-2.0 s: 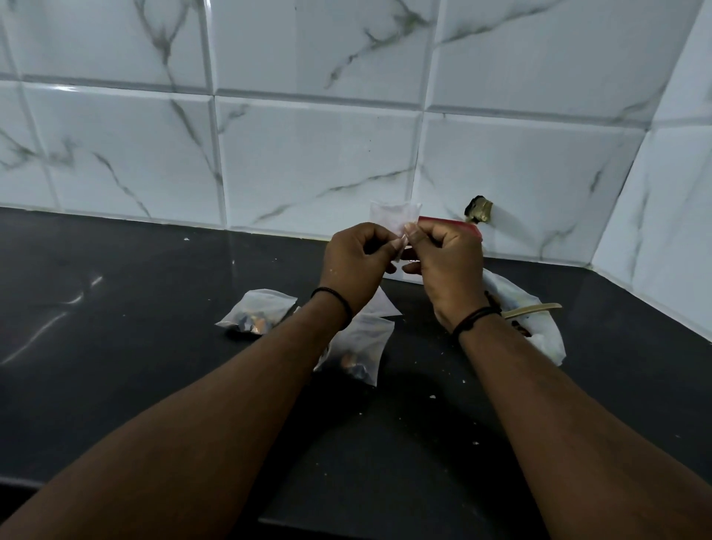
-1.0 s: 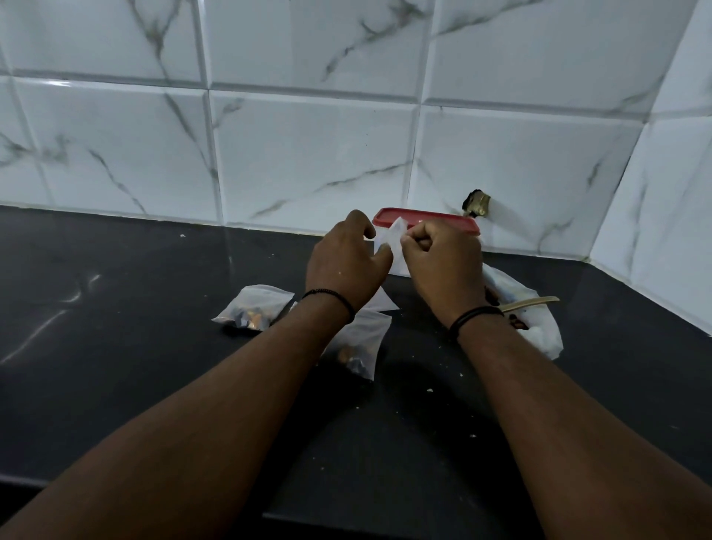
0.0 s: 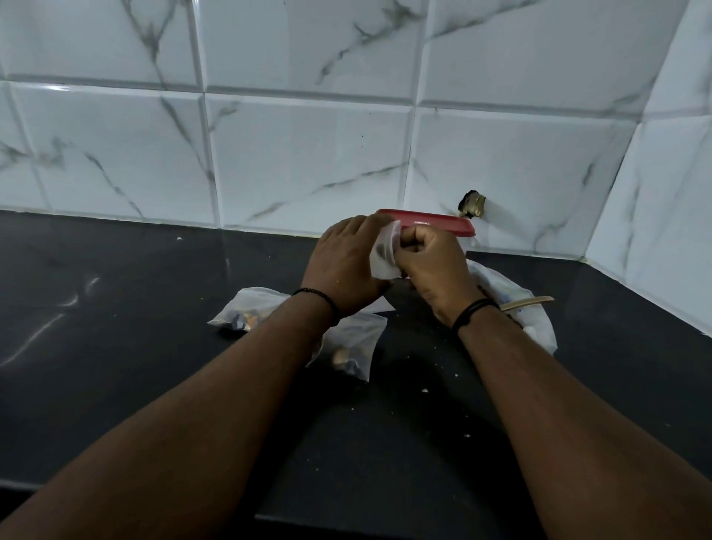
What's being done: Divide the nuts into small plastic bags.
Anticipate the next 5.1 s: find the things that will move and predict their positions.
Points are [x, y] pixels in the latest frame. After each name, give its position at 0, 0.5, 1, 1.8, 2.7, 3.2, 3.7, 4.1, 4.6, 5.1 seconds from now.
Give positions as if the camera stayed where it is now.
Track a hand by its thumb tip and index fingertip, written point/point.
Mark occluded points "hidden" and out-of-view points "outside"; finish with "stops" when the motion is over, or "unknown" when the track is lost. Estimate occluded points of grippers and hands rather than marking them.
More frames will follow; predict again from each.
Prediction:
small clear zip bag: [385, 252] [385, 252] [379, 250] [385, 251] [400, 270] [417, 276] [417, 277] [403, 266] [404, 275] [403, 280]
white plastic bag of nuts: [516, 308] [516, 308] [516, 308] [516, 308] [516, 308] [507, 316] [497, 321] [482, 321] [452, 315] [452, 315]
left hand: [399, 274]/[389, 219] [390, 270]/[378, 227] [400, 273]/[379, 240] [406, 269]/[388, 237] [427, 289]/[411, 265] [440, 296]/[421, 278] [438, 299]/[425, 263] [421, 285]/[406, 262] [421, 290]/[409, 269] [421, 288]/[406, 277]
right hand: [384, 245]/[386, 245] [393, 221]/[408, 229] [387, 216]/[373, 232] [413, 203]/[382, 260] [449, 221]/[399, 259] [497, 226]/[494, 266] [450, 300]/[458, 310] [440, 319]/[443, 319] [494, 262]/[524, 285] [473, 272]/[498, 298]

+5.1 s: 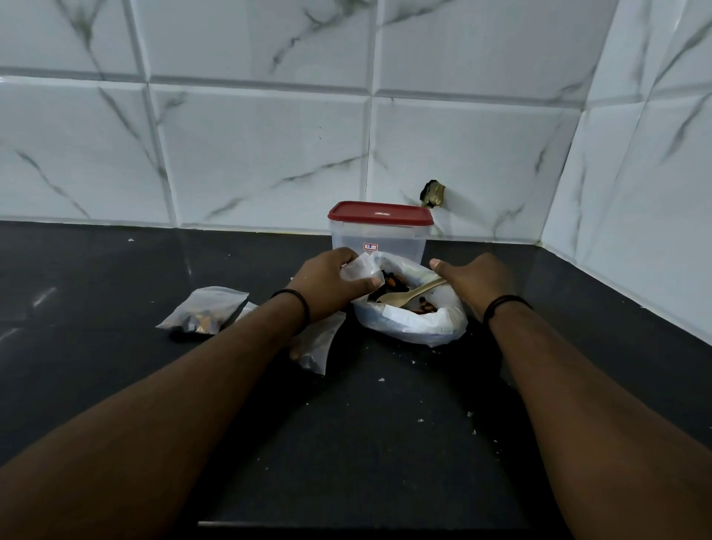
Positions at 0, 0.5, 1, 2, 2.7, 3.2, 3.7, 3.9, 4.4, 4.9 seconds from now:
small clear zip bag: [362, 271] [355, 269] [355, 269] [350, 259] [354, 264] stops
small wooden spoon: [414, 293] [407, 266] [403, 275] [375, 235] [399, 284] [410, 242] [404, 224] [426, 252] [416, 265] [411, 267]
left hand: [379, 278]/[365, 268] [372, 272]/[363, 265] [373, 273]/[363, 264] [377, 278]/[367, 258] [371, 281]/[368, 253] [372, 283]/[368, 252] [370, 278]/[360, 254] [373, 281]/[361, 259] stops
right hand: [431, 259]/[456, 284] [417, 248]/[423, 259] [416, 257]/[418, 269] [374, 235]/[374, 233] [415, 267]/[414, 268] [440, 222]/[434, 230] [427, 196]/[426, 206] [435, 233]/[435, 235] [417, 246]/[418, 248] [411, 255]/[406, 254]

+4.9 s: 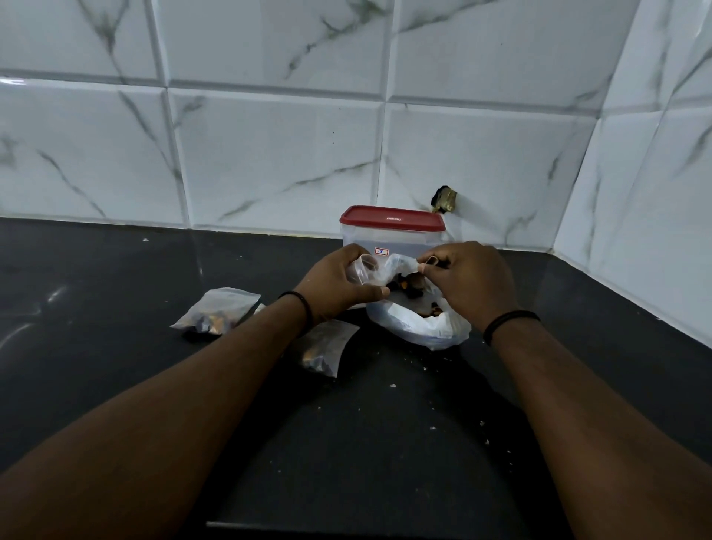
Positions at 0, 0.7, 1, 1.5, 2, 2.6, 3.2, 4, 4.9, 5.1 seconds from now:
small wooden spoon: [423, 273] [416, 272] [415, 277] [428, 282] [399, 248] [451, 273] [430, 297] [432, 266] [434, 267] [425, 273]
right hand: [423, 261]/[418, 260] [421, 263]/[416, 260] [424, 264]/[421, 269] [453, 267]/[447, 272] [414, 230]/[412, 232] [472, 240]/[470, 249] [455, 278]/[451, 278] [461, 252]/[458, 256] [443, 247]/[440, 248] [426, 257]/[424, 261]

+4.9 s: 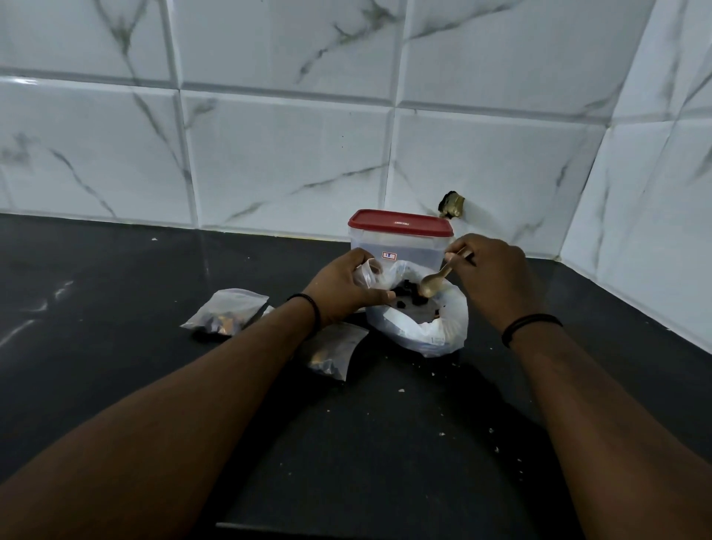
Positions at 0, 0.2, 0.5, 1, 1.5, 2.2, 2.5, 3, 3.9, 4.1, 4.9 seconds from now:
small wooden spoon: [443, 273] [434, 278] [438, 275] [431, 279] [426, 291] [396, 260] [421, 241] [428, 288] [401, 253] [408, 246] [448, 285]
right hand: [451, 252]/[448, 254] [435, 262]/[432, 266] [448, 258]/[442, 260] [440, 267]/[435, 272] [451, 279]/[447, 283] [404, 249]/[400, 248] [437, 220]/[436, 217] [441, 269]/[441, 276] [409, 236]/[405, 233] [421, 226]/[419, 223] [455, 244]/[448, 249]

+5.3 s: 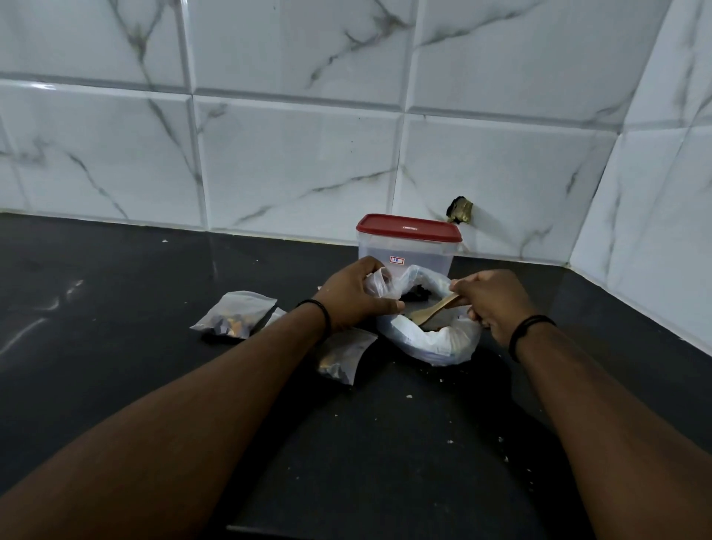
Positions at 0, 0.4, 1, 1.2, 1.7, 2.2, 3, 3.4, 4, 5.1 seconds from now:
small wooden spoon: [439, 305] [449, 300] [402, 260] [427, 244] [423, 299] [440, 293] [426, 246] [425, 297] [430, 302] [431, 266]
right hand: [455, 286]/[456, 293] [474, 279]/[469, 285] [407, 240]/[404, 240] [445, 218]/[445, 221] [435, 276]/[436, 285] [466, 276]/[458, 277] [446, 218]/[446, 221] [436, 270]/[439, 282] [437, 274]/[440, 286] [456, 235]/[452, 247]

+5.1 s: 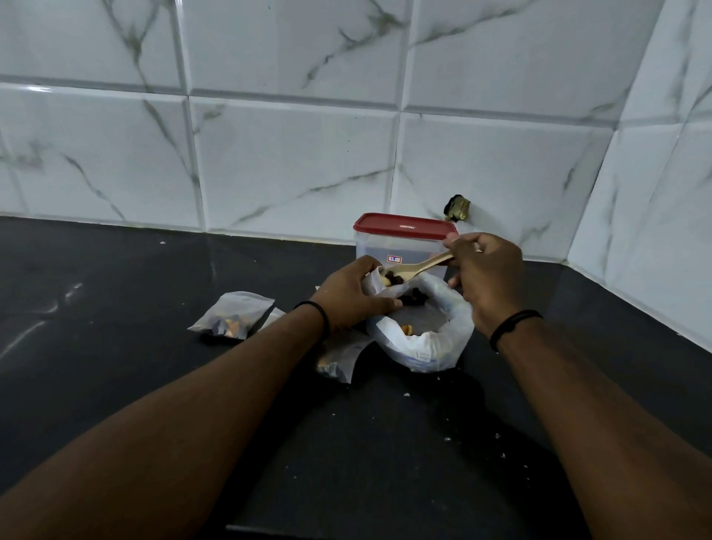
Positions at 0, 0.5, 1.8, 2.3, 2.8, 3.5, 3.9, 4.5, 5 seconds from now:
small clear zip bag: [378, 283] [372, 280] [380, 285] [396, 284] [394, 289] [394, 275] [373, 310] [280, 336] [257, 322]
small wooden spoon: [427, 264] [440, 274] hidden hidden [469, 299] stops
small clear bag of nuts: [343, 357] [343, 357] [343, 357] [343, 357] [343, 357] [343, 357] [343, 357] [241, 382] [235, 359]
small clear bag of nuts: [231, 316] [231, 316] [231, 316] [231, 316] [231, 316] [231, 316] [227, 311] [222, 304] [217, 298]
small clear bag of nuts: hidden hidden [298, 353] [298, 353] [298, 353] [298, 353] [298, 353] [188, 335] hidden
left hand: [399, 302]/[386, 276] [397, 298]/[384, 274] [374, 219]/[407, 233] [384, 254]/[382, 265] [387, 252]/[378, 264] [369, 235]/[364, 253] [289, 270]/[279, 290] [249, 306]/[255, 290] [243, 322]/[252, 299]
right hand: [452, 233]/[449, 245] [468, 261]/[464, 264] [399, 244]/[399, 255] [413, 246]/[414, 259] [400, 260]/[410, 265] [417, 247]/[413, 255] [379, 274]/[387, 296] [299, 329]/[298, 312] [265, 320]/[267, 305]

